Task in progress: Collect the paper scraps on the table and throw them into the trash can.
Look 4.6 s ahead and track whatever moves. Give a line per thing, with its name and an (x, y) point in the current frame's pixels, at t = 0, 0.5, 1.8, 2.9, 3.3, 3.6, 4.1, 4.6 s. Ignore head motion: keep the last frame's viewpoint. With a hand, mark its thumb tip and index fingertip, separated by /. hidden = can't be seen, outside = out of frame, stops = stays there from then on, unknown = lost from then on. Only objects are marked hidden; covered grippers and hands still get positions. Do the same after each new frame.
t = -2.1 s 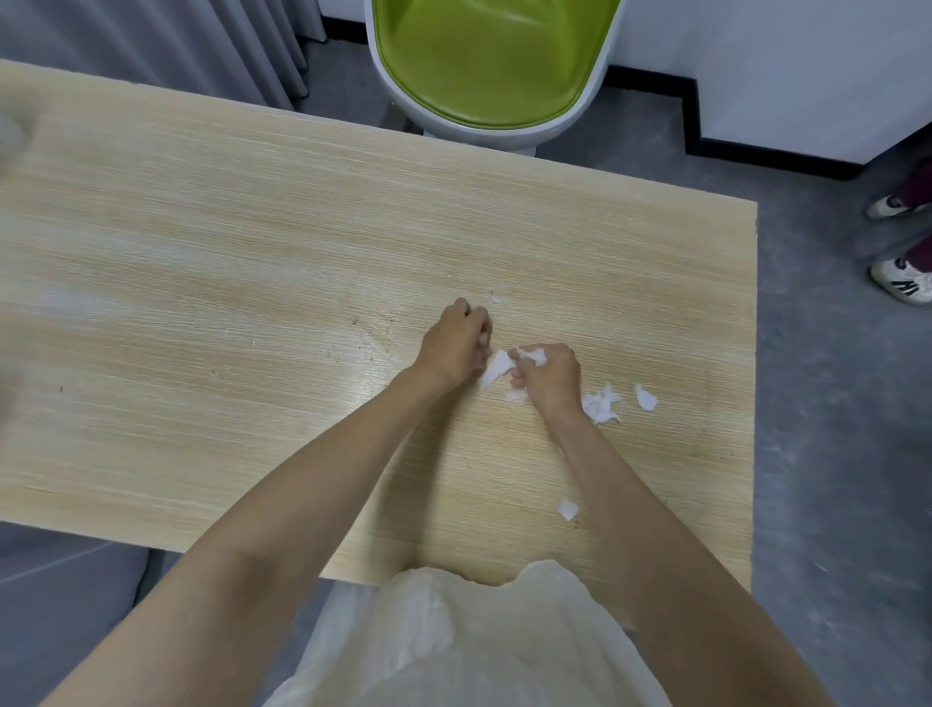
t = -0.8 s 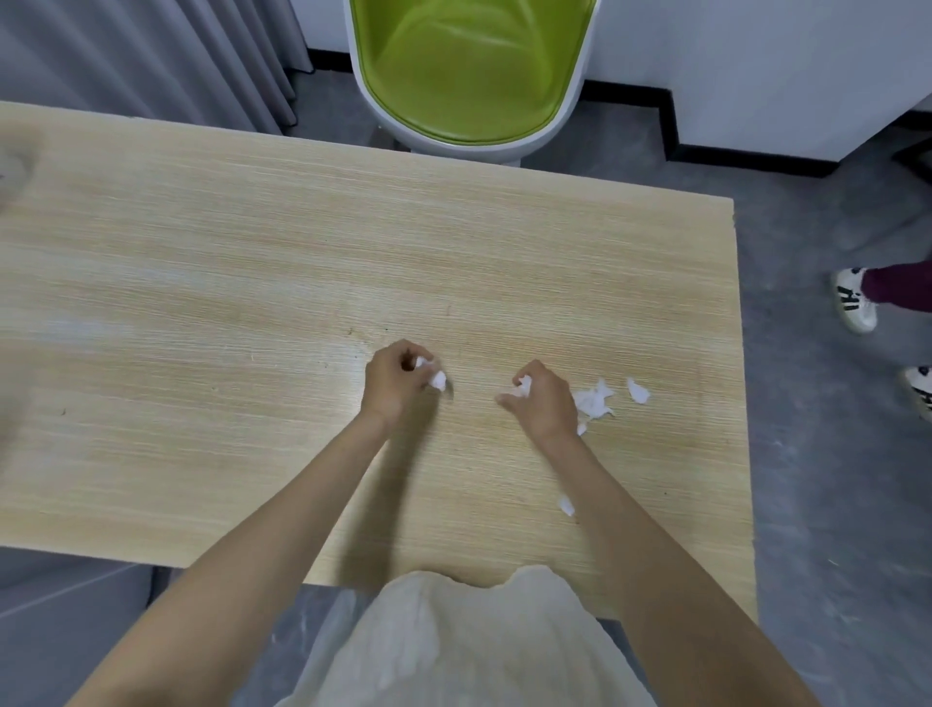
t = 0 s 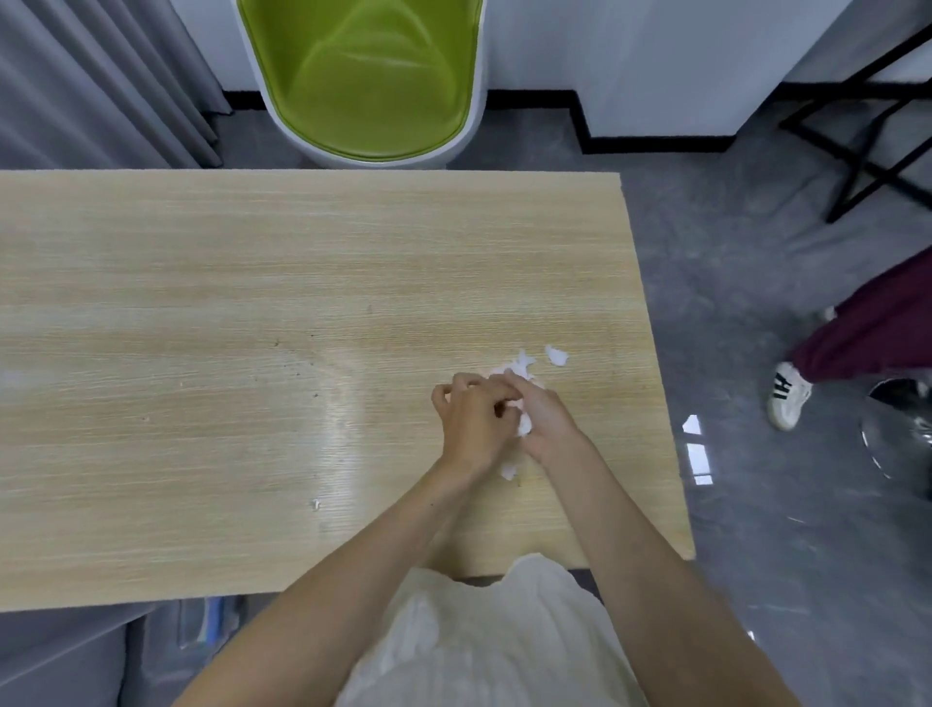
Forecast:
bunch of white paper scraps: (521, 418) (554, 357) (540, 382) (549, 423) (562, 441) (552, 449) (588, 515) (761, 523)
left hand: (509, 403)/(526, 399) (519, 391)/(530, 354) (468, 385)/(465, 372) (505, 479)/(507, 467) (502, 474)/(506, 477) (495, 446)/(497, 452) (601, 505)/(610, 480) (829, 575)/(826, 543)
right hand: (506, 372)/(489, 381) (543, 357)/(563, 345) (530, 374)/(532, 375) (522, 384)/(525, 412) (550, 405)/(544, 431) (565, 412)/(537, 416) (592, 473)/(564, 478) (765, 504)/(768, 513)

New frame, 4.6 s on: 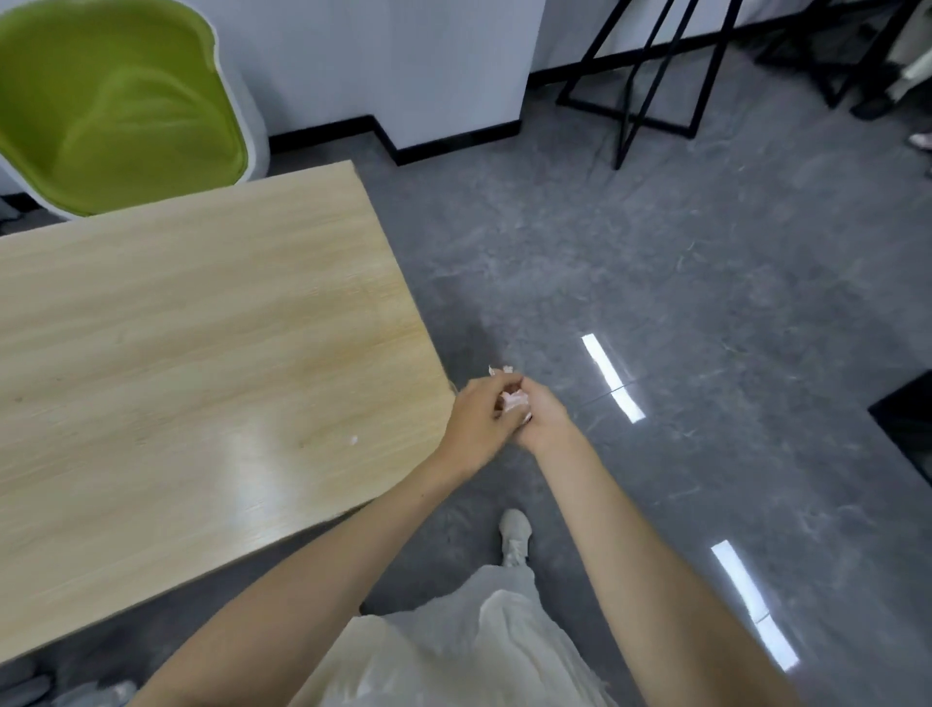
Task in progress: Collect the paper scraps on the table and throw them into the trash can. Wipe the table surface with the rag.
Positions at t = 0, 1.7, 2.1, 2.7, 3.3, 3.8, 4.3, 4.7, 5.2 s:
bunch of white paper scraps: (511, 396) (446, 396) stops
white paper scrap: hidden (409, 402) (409, 402) (409, 402) (409, 402) (419, 400) (431, 398) hidden hidden
left hand: (524, 405)/(529, 385) (431, 396)/(431, 394) unknown

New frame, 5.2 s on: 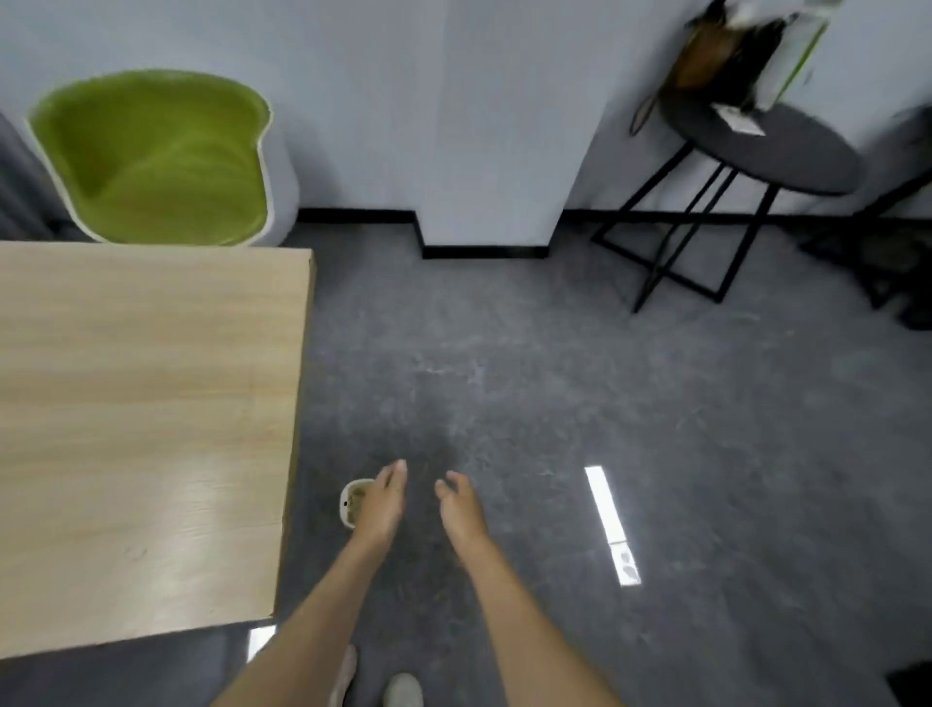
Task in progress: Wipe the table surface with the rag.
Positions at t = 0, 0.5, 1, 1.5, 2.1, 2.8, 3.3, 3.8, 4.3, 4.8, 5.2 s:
tiny white paper scrap: (138, 552) (138, 552) (138, 552) (138, 552) (160, 534) (405, 508) (379, 505) hidden hidden hidden hidden
left hand: (404, 465)/(407, 473) outside outside outside (105, 542)/(103, 498) (377, 521)/(364, 500) (357, 510)/(344, 495) (354, 509)/(341, 494) (417, 477)/(402, 448) (221, 386)/(182, 340) outside
right hand: (435, 488)/(442, 477) outside/(14, 388) outside (109, 584)/(138, 546) (164, 532)/(161, 538) (404, 504)/(409, 508) (380, 508)/(382, 506) (372, 502)/(380, 489) (437, 478)/(448, 439) (277, 384)/(271, 321) outside

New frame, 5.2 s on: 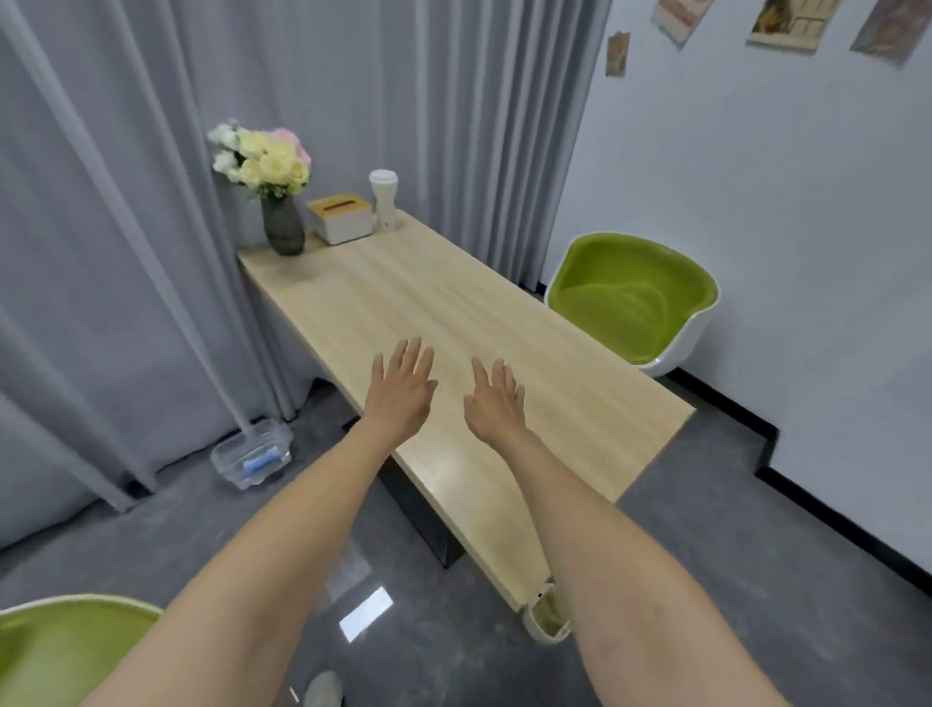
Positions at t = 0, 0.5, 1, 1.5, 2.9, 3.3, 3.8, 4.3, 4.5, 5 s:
blue and white rag: (261, 461) (261, 461) (261, 461) (261, 461) (219, 413) (183, 315) (271, 273) (338, 275) (356, 265) (367, 275)
left hand: (433, 376)/(426, 343) (268, 330)/(266, 307) (213, 337)/(207, 322) (207, 387)/(200, 380) (207, 421)/(208, 413) (166, 322)/(155, 319) (252, 253)/(260, 229) (329, 250)/(346, 231) (346, 231)/(343, 238) (368, 265)/(371, 271)
right hand: (473, 391)/(481, 355) (302, 344)/(312, 314) (236, 338)/(242, 319) (236, 386)/(236, 376) (231, 409)/(226, 407) (193, 298)/(182, 291) (272, 266)/(291, 257) (328, 267)/(338, 276) (352, 256)/(358, 265) (366, 271)/(374, 267)

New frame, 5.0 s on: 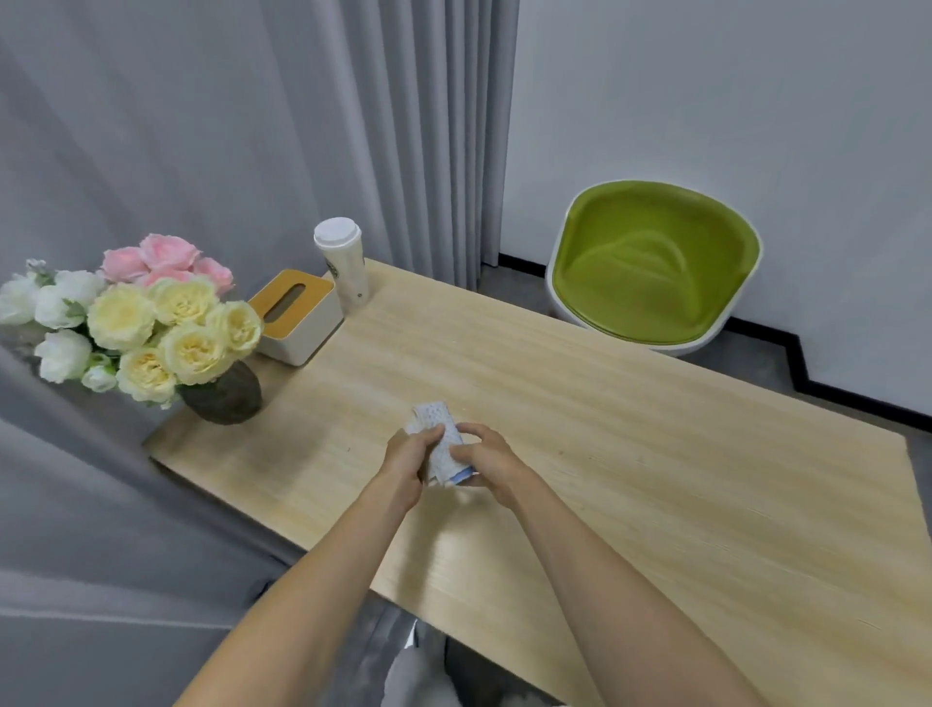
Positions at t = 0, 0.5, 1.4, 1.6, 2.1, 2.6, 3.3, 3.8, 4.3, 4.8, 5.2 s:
blue and white rag: (443, 445) (292, 431) (360, 519) (296, 480) (327, 501) (371, 488) (393, 453) (413, 436) (432, 435) (437, 421) (475, 455)
left hand: (442, 432)/(441, 430) (287, 442)/(278, 433) (352, 535)/(361, 522) (301, 478)/(291, 485) (314, 524)/(316, 506) (348, 497)/(365, 483) (403, 458)/(399, 467) (426, 439)/(418, 445) (433, 437)/(434, 447) (435, 419)/(434, 428) (481, 454)/(462, 460)
right hand: (453, 452)/(452, 430) (405, 480)/(412, 439) (416, 548)/(433, 516) (413, 555)/(438, 523) (404, 560)/(438, 531) (445, 563)/(484, 537) (467, 579)/(507, 549) (483, 578)/(507, 557) (515, 560)/(544, 531) (556, 538)/(578, 510) (564, 540)/(579, 515)

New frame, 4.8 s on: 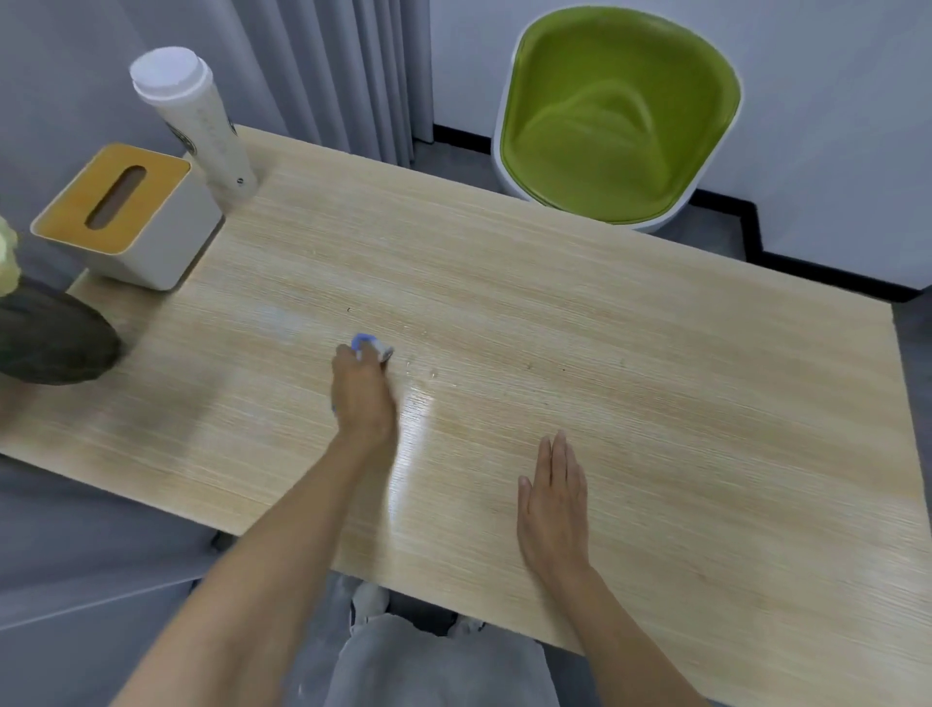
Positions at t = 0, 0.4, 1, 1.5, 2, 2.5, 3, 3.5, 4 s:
blue and white rag: (370, 348) (424, 386) (421, 356) (361, 422) (368, 496) (451, 579) (501, 584) (513, 565) (525, 548)
left hand: (366, 346)/(368, 357) (431, 384)/(409, 394) (422, 352)/(405, 364) (353, 449)/(353, 433) (353, 527)/(358, 496) (460, 594)/(442, 569) (493, 615)/(492, 579) unknown
right hand: (532, 471)/(555, 434) (542, 475)/(556, 439) (546, 475)/(557, 433) (545, 538)/(549, 494) (546, 593)/(560, 545) (557, 631)/(557, 588) (557, 636)/(566, 571) (601, 629)/(597, 626) (670, 654)/(695, 611)

